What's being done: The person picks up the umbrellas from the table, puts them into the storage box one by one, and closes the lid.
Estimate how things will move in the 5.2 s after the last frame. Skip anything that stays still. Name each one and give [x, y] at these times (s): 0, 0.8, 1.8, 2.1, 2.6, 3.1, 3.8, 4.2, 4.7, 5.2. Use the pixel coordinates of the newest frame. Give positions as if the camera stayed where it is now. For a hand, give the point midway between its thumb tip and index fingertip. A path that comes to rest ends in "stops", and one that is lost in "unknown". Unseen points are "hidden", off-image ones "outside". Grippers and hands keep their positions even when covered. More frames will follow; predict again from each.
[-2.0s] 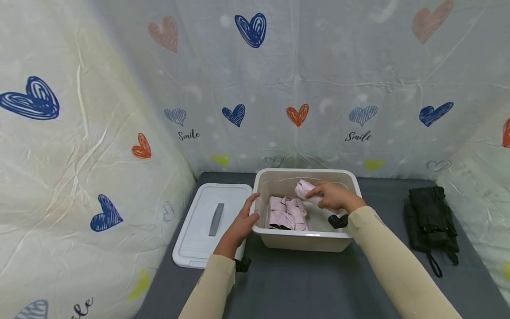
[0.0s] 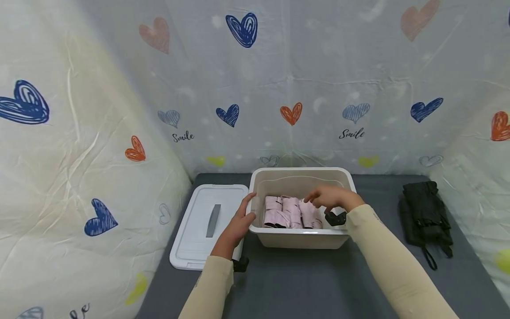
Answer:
right hand: [292, 202] [303, 198] [331, 195] [340, 196] [359, 193] [371, 193] [384, 198] [390, 199] [392, 202] [397, 206]

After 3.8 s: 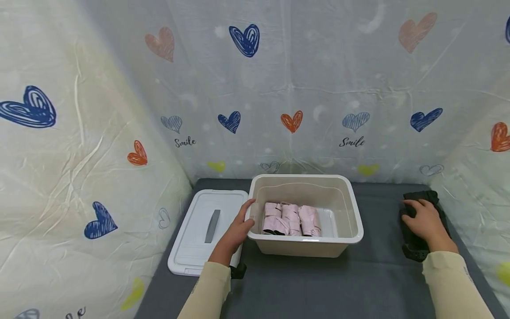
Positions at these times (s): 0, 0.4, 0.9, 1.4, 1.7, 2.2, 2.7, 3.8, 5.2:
bulky black folded umbrella: [428, 221] [428, 221] [428, 221] [428, 219] [427, 219] [427, 219] [423, 207] [391, 184] [338, 182]
right hand: [384, 206] [390, 207] [393, 210] [397, 214] [398, 213] [399, 214] [395, 206] [371, 191] [328, 192]

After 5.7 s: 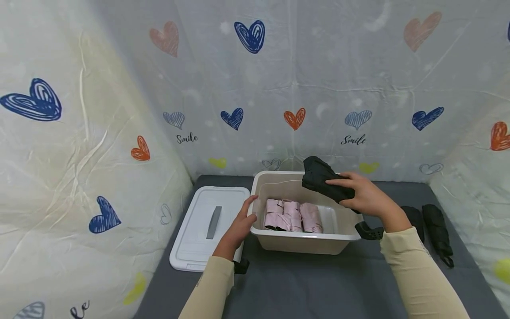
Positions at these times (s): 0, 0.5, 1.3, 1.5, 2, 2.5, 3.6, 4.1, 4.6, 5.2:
bulky black folded umbrella: [329, 182] [319, 190] [317, 197] [317, 198] [315, 202] [320, 210] [321, 216] stops
right hand: [317, 191] [308, 197] [305, 203] [304, 204] [301, 206] [303, 200] [316, 197] [332, 196] [346, 196] [362, 203]

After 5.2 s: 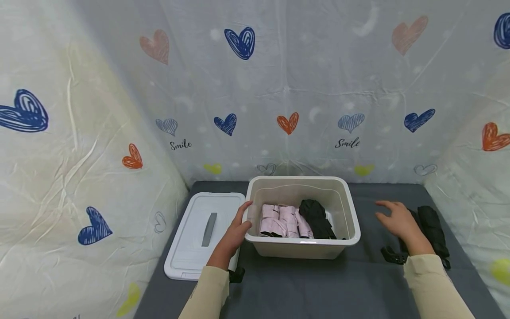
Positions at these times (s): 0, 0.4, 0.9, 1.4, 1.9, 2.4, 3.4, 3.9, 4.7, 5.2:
slim black sleeved umbrella with strap: [408, 232] [408, 232] [408, 232] [408, 232] [408, 232] [409, 231] [406, 235] [394, 231] [382, 217] [376, 206]
right hand: [358, 207] [366, 211] [371, 215] [371, 219] [370, 224] [378, 226] [380, 229] [370, 225] [359, 214] [355, 204]

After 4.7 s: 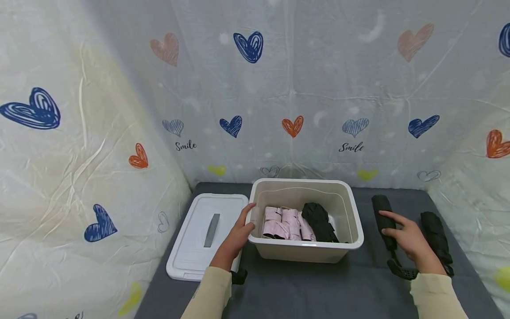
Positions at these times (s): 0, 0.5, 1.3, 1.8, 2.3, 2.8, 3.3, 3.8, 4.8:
slim black sleeved umbrella with strap: [386, 221] [380, 209] [365, 198] [347, 195] [331, 195] [315, 194] [307, 200] [304, 210] [306, 227]
right hand: [362, 218] [358, 208] [344, 199] [327, 199] [313, 200] [298, 200] [290, 206] [286, 214] [294, 214]

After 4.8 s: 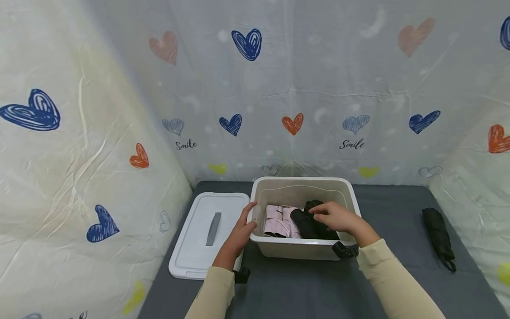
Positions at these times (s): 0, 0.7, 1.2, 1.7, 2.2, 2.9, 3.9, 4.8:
right hand: [295, 212] [307, 211] [323, 206] [345, 199] [362, 200] [376, 203] [399, 214] [405, 224]

